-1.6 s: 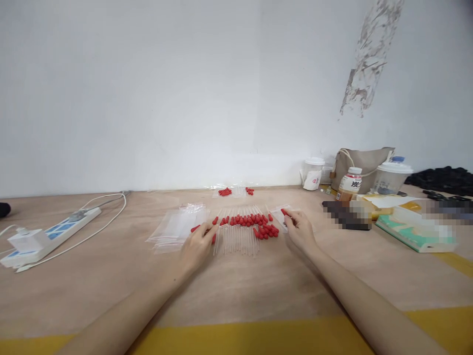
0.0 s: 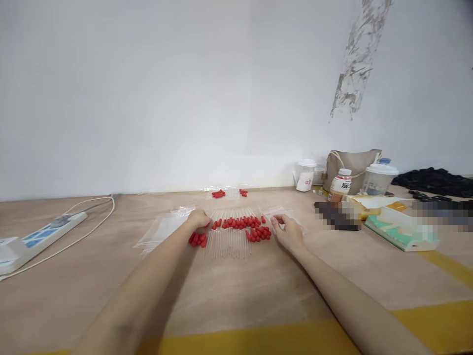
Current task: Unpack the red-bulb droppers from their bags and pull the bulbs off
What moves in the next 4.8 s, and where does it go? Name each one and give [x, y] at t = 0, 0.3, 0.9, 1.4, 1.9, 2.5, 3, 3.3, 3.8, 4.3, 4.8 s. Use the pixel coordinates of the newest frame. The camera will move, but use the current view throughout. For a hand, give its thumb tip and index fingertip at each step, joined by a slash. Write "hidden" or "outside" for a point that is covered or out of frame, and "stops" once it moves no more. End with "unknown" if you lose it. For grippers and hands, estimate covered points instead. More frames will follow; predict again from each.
red rubber bulb: hidden hidden [244, 243] [237, 258] [240, 260] [280, 214] [283, 224] [280, 224] hidden hidden hidden
clear dropper tube: hidden hidden [231, 243] [228, 258] [230, 260] [207, 229] [212, 236] hidden hidden hidden hidden
right hand: [273, 219]/[272, 219] [268, 222]/[266, 224] [245, 245]/[243, 243] [239, 257]/[240, 258] [243, 261]/[245, 265] [281, 218]/[276, 213] [274, 221]/[274, 223] [273, 223]/[275, 226] [275, 223]/[274, 229] [275, 216]/[275, 219] [261, 218]/[265, 220]

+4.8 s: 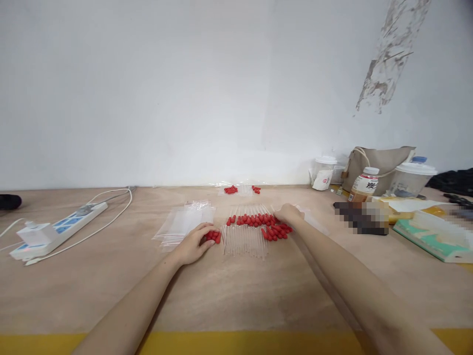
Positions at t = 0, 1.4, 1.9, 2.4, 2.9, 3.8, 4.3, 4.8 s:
red rubber bulb: hidden [256, 256] [288, 217] [286, 221] hidden hidden hidden hidden
clear dropper tube: hidden [244, 256] [224, 224] [230, 238] hidden hidden hidden hidden
red rubber bulb: hidden hidden hidden hidden hidden [274, 216] [261, 241] [256, 254]
clear dropper tube: hidden hidden hidden hidden hidden hidden [246, 239] [244, 253]
left hand: [214, 241]/[221, 233] [236, 255]/[236, 258] [220, 230]/[227, 225] [233, 240]/[234, 239] [233, 258]/[234, 242] [218, 259]/[220, 222] [235, 246]/[239, 232] [237, 252]/[241, 254]
right hand: [276, 216]/[280, 218] [264, 250]/[262, 253] [292, 221]/[288, 215] [288, 222]/[288, 222] [287, 222]/[285, 224] [272, 215]/[276, 217] [263, 242]/[259, 240] [262, 253]/[259, 254]

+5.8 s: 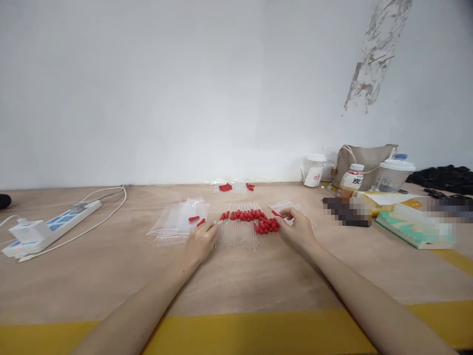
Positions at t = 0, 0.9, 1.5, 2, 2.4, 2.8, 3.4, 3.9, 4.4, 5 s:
red rubber bulb: [222, 216] [222, 216] [222, 216] [221, 229] [220, 241] [222, 248] [221, 253] [188, 219] [192, 219] hidden
clear dropper tube: hidden hidden hidden hidden [233, 242] [231, 249] [231, 253] [252, 226] [242, 230] hidden
left hand: [215, 229]/[220, 229] [219, 230]/[219, 230] [221, 212]/[218, 213] [228, 203]/[226, 200] [223, 242]/[221, 244] [224, 251]/[224, 249] [218, 251]/[215, 255] [188, 221]/[191, 216] [196, 220]/[198, 216] [228, 215]/[221, 216]
right hand: [280, 218]/[279, 215] [284, 217]/[283, 223] [284, 215]/[283, 219] [280, 217]/[278, 220] [241, 248]/[236, 237] [237, 249]/[236, 251] [243, 251]/[246, 256] [254, 227]/[250, 228] [238, 234]/[243, 235] [252, 254]/[246, 223]

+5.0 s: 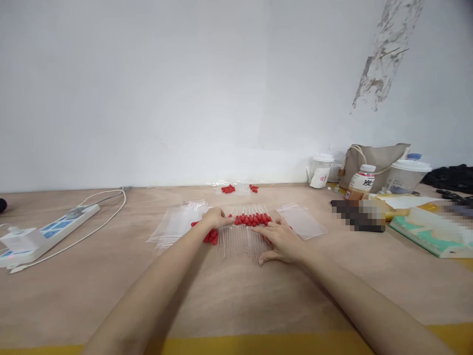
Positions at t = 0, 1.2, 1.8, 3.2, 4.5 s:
red rubber bulb: [229, 218] [228, 245] [196, 228] hidden hidden
clear dropper tube: hidden [240, 245] [257, 227] hidden hidden
red rubber bulb: hidden hidden [236, 222] [236, 220] [233, 232]
left hand: [232, 219]/[225, 220] [226, 248]/[226, 245] [200, 234]/[204, 234] [233, 224]/[235, 223] [231, 232]/[229, 235]
right hand: [259, 264]/[252, 229] [245, 245]/[240, 242] [262, 232]/[258, 236] [263, 232]/[263, 241] [255, 237]/[256, 219]

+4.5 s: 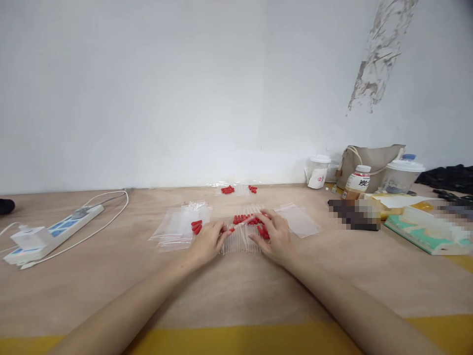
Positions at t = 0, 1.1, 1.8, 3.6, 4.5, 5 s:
red rubber bulb: [231, 230] [230, 255] [182, 220] hidden hidden hidden
clear dropper tube: [244, 222] [238, 253] [251, 227] hidden hidden hidden
red rubber bulb: hidden hidden [236, 220] [236, 220] [228, 248] [230, 252]
left hand: [229, 230]/[227, 234] [227, 254]/[230, 258] [180, 222]/[184, 217] [238, 218]/[234, 218] [228, 250]/[227, 249] [229, 251]/[229, 251]
right hand: [252, 235]/[254, 218] [246, 252]/[241, 254] [261, 229]/[255, 224] [257, 243]/[256, 231] [242, 250]/[238, 244] [246, 248]/[242, 250]

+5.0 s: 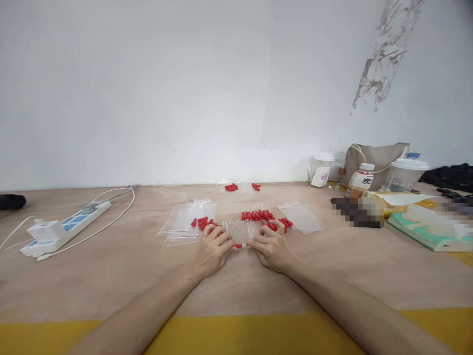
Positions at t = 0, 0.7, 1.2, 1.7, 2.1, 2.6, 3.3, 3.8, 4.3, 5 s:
red rubber bulb: [237, 246] [239, 247] [237, 246] [196, 216] [196, 220] hidden hidden hidden hidden hidden
clear dropper tube: [245, 245] [247, 247] [245, 246] [262, 221] [260, 228] hidden hidden hidden hidden hidden
red rubber bulb: hidden hidden hidden [244, 216] [244, 216] [244, 216] [247, 215] [254, 241] [247, 244] [268, 215]
clear dropper tube: hidden hidden hidden hidden hidden hidden hidden [244, 223] [237, 245] [225, 227]
left hand: [236, 245]/[235, 246] [234, 247]/[236, 249] [223, 241]/[228, 246] [195, 218]/[196, 213] [204, 217]/[202, 216] [232, 218]/[230, 220] [247, 210]/[243, 219] [252, 243]/[249, 243] [234, 246]/[234, 246] [219, 235]/[225, 231]
right hand: [252, 243]/[248, 245] [253, 244]/[249, 246] [256, 242]/[254, 244] [269, 223]/[264, 222] [263, 227]/[261, 230] [251, 241]/[254, 230] [266, 220]/[267, 226] [251, 231]/[253, 241] [246, 246]/[248, 244] [274, 218]/[267, 214]

